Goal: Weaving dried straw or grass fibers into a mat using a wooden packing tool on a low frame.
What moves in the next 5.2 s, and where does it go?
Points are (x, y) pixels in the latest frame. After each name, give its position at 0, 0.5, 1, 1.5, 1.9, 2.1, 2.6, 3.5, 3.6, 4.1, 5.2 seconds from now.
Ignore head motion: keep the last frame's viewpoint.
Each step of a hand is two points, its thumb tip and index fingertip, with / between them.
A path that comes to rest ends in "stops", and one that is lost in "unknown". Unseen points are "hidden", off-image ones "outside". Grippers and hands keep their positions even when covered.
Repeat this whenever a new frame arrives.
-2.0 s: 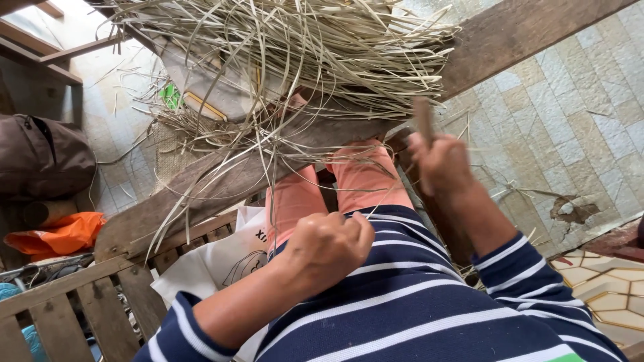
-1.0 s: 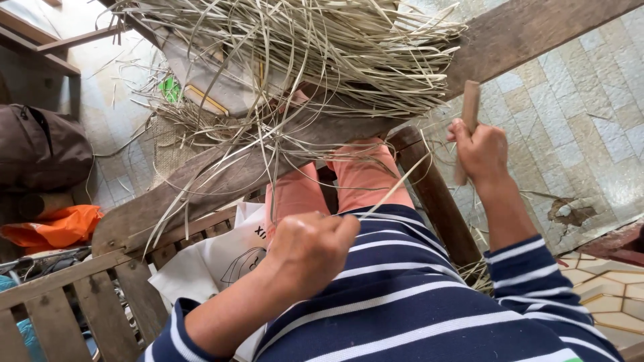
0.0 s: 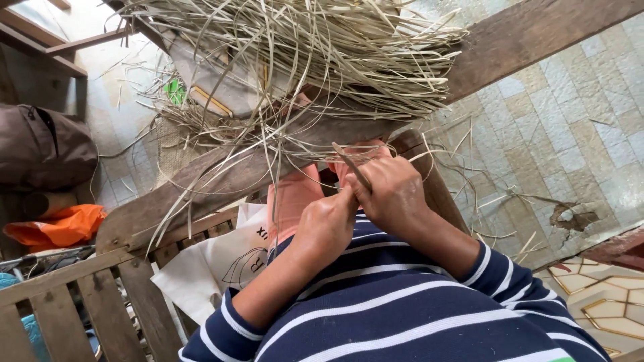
flat wooden stick: (357, 173) (421, 136) (387, 181) (450, 134) (363, 167) (385, 133) (343, 167) (464, 130) (430, 147) (433, 132) (365, 164)
single dried straw strip: (352, 191) (369, 199) (361, 206) (391, 196) (353, 192) (363, 188) (338, 187) (382, 192) (379, 188) (388, 196) (350, 205)
left hand: (356, 204)/(353, 199) (345, 225)/(336, 234) (344, 215)/(353, 203) (339, 241)/(334, 248) (352, 204)/(342, 211) (344, 219)/(335, 233) (339, 210)/(334, 187) (322, 230)/(330, 222) (331, 224)/(342, 212) (341, 238)/(345, 227) (329, 219)/(329, 236)
right hand: (348, 175)/(362, 180) (406, 133)/(419, 148) (373, 173)/(374, 195) (438, 124)/(446, 144) (340, 177)/(348, 186) (372, 141)/(386, 150) (339, 170)/(353, 175) (447, 120)/(445, 140) (413, 144)/(407, 163) (423, 130)/(431, 150) (354, 167)/(354, 173)

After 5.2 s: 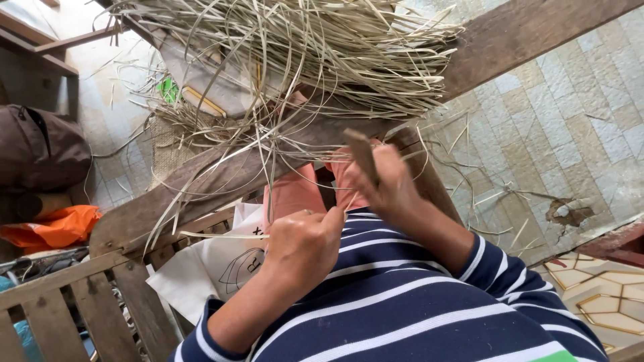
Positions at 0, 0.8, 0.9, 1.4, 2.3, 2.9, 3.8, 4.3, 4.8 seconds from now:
flat wooden stick: (365, 163) (404, 116) (408, 118) (342, 180) (484, 130) (387, 159) (400, 150) (474, 152) (485, 160)
single dried straw strip: (350, 204) (347, 194) (327, 176) (335, 189) (387, 202) (373, 199) (372, 208) (389, 224) (342, 190)
left hand: (329, 218)/(329, 236) (300, 230)/(299, 238) (258, 212)/(262, 210) (347, 201)/(340, 207) (314, 251)/(311, 251) (346, 219)/(359, 207) (359, 223)/(346, 239) (318, 286)/(315, 296) (199, 234)/(183, 211)
right hand: (354, 166)/(354, 172) (389, 124)/(394, 143) (392, 125)/(403, 143) (335, 181)/(352, 189) (477, 121)/(480, 128) (370, 162)/(390, 176) (385, 159)/(397, 168) (470, 139)/(465, 156) (475, 153)/(474, 166)

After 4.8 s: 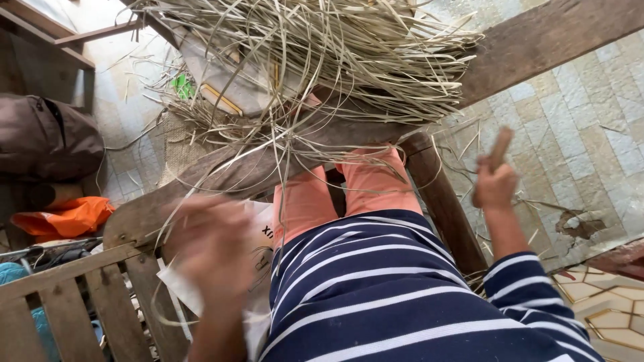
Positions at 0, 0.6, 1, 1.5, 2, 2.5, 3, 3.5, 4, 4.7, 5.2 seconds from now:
flat wooden stick: (493, 164) (395, 174) (389, 201) (395, 189) (396, 194) (385, 183) (390, 184) (388, 189) (398, 197) stops
single dried straw strip: (347, 191) (362, 173) (353, 195) (347, 192) (366, 199) (362, 199) (362, 197) (358, 198) (359, 199) (364, 207) (364, 206)
left hand: (206, 233)/(191, 210) (366, 174)/(366, 165) (330, 159)/(330, 150) (240, 138)/(244, 115) (353, 182)/(350, 178) (358, 189)/(355, 183) (355, 193)/(354, 182) (351, 189)/(352, 183) (346, 189)/(345, 184) (360, 198)/(358, 190) (358, 200)/(359, 192)
right hand: (482, 157)/(481, 170) (372, 185)/(373, 194) (369, 216)/(372, 219) (374, 203)/(376, 210) (379, 219)/(381, 219) (361, 195)/(367, 206) (369, 193)/(369, 202) (364, 197)/(366, 206) (374, 208)/(377, 214) stops

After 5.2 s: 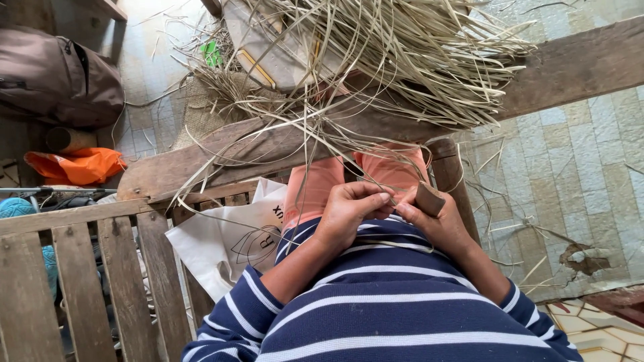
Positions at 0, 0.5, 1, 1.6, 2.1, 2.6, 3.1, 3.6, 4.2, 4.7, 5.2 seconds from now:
flat wooden stick: (428, 201) (425, 209) (422, 216) (412, 222) (422, 219) (441, 222) (466, 221) (489, 182) (592, 141) (533, 184) (451, 173)
single dried straw strip: (393, 204) (391, 206) (388, 205) (380, 202) (364, 192) (343, 194) (331, 209) (397, 130) (508, 153) (476, 150) (430, 172)
left hand: (388, 197)/(389, 189) (384, 194)/(385, 188) (378, 190)/(378, 184) (367, 180)/(365, 178) (307, 152)/(306, 149) (234, 152)/(233, 148) (166, 158)/(167, 154) (321, 146)/(327, 141) (498, 164)/(502, 151) (431, 170)/(424, 172) (426, 182)/(419, 183)
right hand: (399, 208)/(402, 215) (397, 212)/(401, 219) (397, 217)/(403, 226) (392, 220)/(404, 226) (407, 220)/(423, 226) (426, 228)/(441, 235) (450, 233)/(459, 239) (452, 195)/(453, 186) (530, 146)/(545, 139) (534, 161)/(516, 165) (440, 169)/(429, 167)

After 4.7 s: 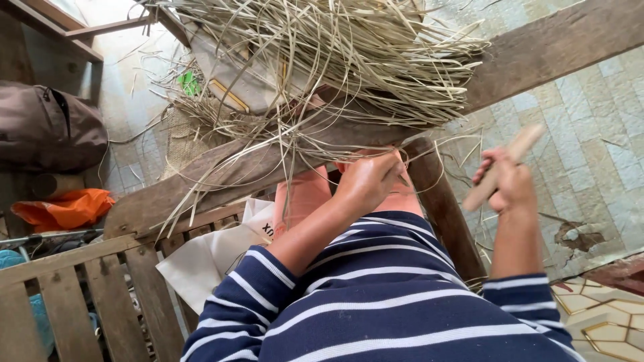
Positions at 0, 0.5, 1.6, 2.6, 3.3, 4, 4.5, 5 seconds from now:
flat wooden stick: (502, 169) (421, 169) (577, 165) (380, 192) (476, 131) (549, 150) (477, 155) (385, 181)
single dried straw strip: (443, 144) (401, 171) (440, 201) (365, 197) (381, 193) (364, 176) (386, 176) (366, 186)
left hand: (401, 169)/(396, 171) (399, 180)/(394, 182) (302, 240)/(297, 241) (364, 217)/(374, 207) (303, 233)/(312, 225) (269, 217)/(267, 225) (308, 188)/(312, 189) (355, 194)/(365, 187)
right hand: (500, 147)/(484, 153) (409, 166)/(400, 166) (583, 153)/(570, 159) (361, 183)/(361, 195) (467, 122)/(465, 139) (541, 143)/(532, 150) (450, 146)/(447, 164) (366, 170)/(364, 194)

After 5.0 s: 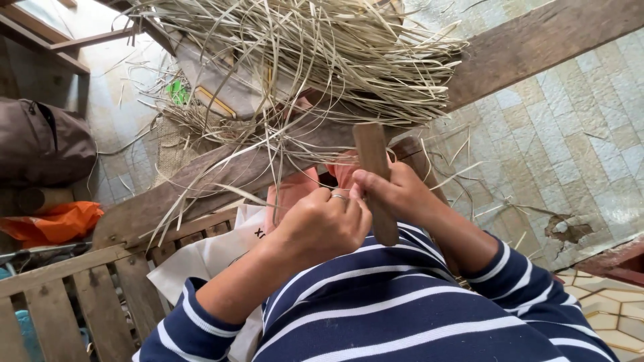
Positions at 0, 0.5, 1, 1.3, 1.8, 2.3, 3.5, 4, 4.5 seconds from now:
flat wooden stick: (376, 183) (436, 143) (408, 180) (396, 170) (397, 263) (494, 240) (511, 66) (507, 71) hidden
single dried straw strip: (357, 189) (374, 183) (359, 191) (353, 192) (336, 236) (338, 221) (454, 53) (443, 60) hidden
left hand: (347, 198)/(357, 190) (303, 214)/(317, 202) (312, 186)/(322, 180) (315, 191)/(316, 183) (270, 161)/(280, 146) (163, 173)/(174, 161) outside (265, 170)/(265, 134) (327, 196)/(344, 186)
right hand: (357, 173)/(356, 197) (419, 139)/(438, 154) (393, 195)/(393, 198) (401, 174)/(393, 172) (396, 265)/(378, 249) (471, 255)/(467, 254) (478, 75)/(485, 69) (480, 75)/(483, 71) (391, 199)/(384, 190)

